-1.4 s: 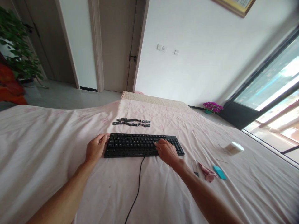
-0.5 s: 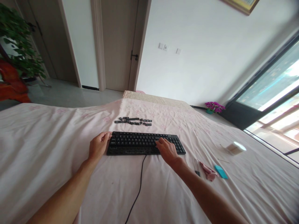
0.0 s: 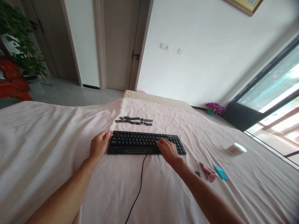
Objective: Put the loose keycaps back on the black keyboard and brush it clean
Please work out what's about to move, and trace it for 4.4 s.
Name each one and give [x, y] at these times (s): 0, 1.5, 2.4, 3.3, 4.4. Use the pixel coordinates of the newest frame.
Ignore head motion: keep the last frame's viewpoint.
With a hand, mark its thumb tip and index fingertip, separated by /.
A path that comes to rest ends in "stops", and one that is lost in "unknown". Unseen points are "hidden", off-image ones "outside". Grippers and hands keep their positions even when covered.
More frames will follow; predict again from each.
wide black keycap: [119, 121] [119, 121] [117, 120] [109, 132] [112, 144]
left hand: [110, 133]/[112, 132] [110, 134]/[112, 133] [106, 132]/[109, 131] [108, 132]/[108, 132] [109, 140]/[110, 140]
right hand: [159, 145]/[159, 147] [164, 138]/[161, 135] [119, 119]/[119, 120] [113, 133]/[109, 132] [115, 146]/[115, 145]

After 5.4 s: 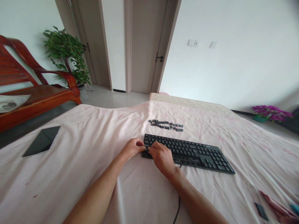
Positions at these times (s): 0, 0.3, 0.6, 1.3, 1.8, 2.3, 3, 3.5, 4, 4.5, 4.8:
small black keycap: hidden hidden hidden hidden hidden [153, 124] [153, 124] [152, 123] [151, 125] [143, 133] [146, 137]
left hand: [145, 148]/[144, 146] [145, 148]/[144, 146] [145, 147]/[144, 146] [144, 147]/[143, 146] [144, 148]/[144, 147] [146, 146]/[143, 147] [135, 138]/[135, 141] [135, 137]/[135, 141] [136, 137]/[137, 139] [142, 135]/[141, 133] [145, 139]/[145, 136]
right hand: [150, 152]/[151, 154] [150, 151]/[150, 152] [150, 151]/[150, 152] [150, 151]/[149, 152] [150, 151]/[150, 154] [155, 149]/[151, 148] [158, 126]/[157, 126] [154, 124]/[152, 124] [151, 126]/[149, 124] [144, 134]/[139, 129] [148, 138]/[142, 134]

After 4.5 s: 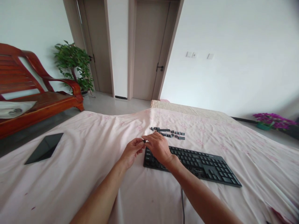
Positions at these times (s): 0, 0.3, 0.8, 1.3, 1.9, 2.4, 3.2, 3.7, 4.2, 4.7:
small black keycap: [145, 141] [148, 146] [157, 159] [154, 160] [154, 160] [154, 160] hidden hidden hidden hidden
small black keycap: hidden hidden hidden hidden hidden [157, 133] [156, 132] [155, 133] [156, 149] [159, 161]
left hand: [144, 143]/[143, 141] [147, 148]/[146, 145] [144, 145]/[143, 144] [144, 150]/[145, 148] stops
right hand: [146, 143]/[141, 137] [150, 147]/[144, 143] [159, 160]/[157, 157] [156, 162]/[156, 165] [159, 164]/[156, 165] [167, 150]/[161, 146] [158, 131]/[157, 133] [157, 131]/[155, 132] [158, 149]/[156, 147] [161, 163]/[160, 162]

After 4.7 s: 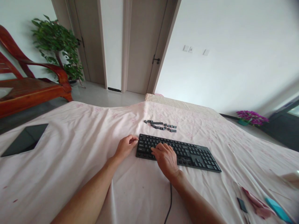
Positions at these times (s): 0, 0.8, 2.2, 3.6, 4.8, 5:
small black keycap: hidden [154, 126] hidden [153, 136] [155, 152] [155, 152]
right hand: [153, 153]/[152, 152] [153, 153]/[152, 154] [153, 124]/[153, 125] [155, 137]/[153, 136] [157, 153]/[155, 154] [160, 156]/[154, 155]

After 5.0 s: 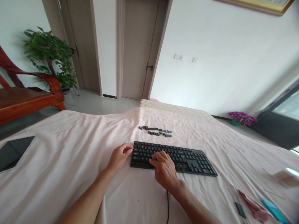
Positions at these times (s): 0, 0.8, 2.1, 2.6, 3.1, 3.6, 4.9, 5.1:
small black keycap: [149, 133] [150, 132] [155, 158] [154, 160] [153, 161] [153, 160] hidden hidden
right hand: [154, 164]/[149, 163] [151, 131]/[150, 130] [156, 160]/[155, 158] [155, 162]/[154, 160] [155, 162]/[155, 163] [160, 166]/[154, 162] [152, 132]/[152, 134] [151, 133]/[150, 133]

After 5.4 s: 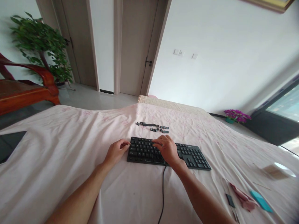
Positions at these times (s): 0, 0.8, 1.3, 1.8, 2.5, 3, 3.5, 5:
small black keycap: [153, 143] [154, 155] [153, 156] [154, 156] hidden hidden hidden hidden
small black keycap: [151, 129] [151, 129] [151, 129] [151, 129] [152, 129] [149, 129] [158, 154] [158, 156]
right hand: [155, 144]/[153, 142] [155, 157]/[154, 156] [157, 158]/[155, 159] [159, 158]/[154, 158] [153, 129]/[152, 130] [149, 129]/[149, 129] [160, 154]/[158, 153] [160, 159]/[158, 159]

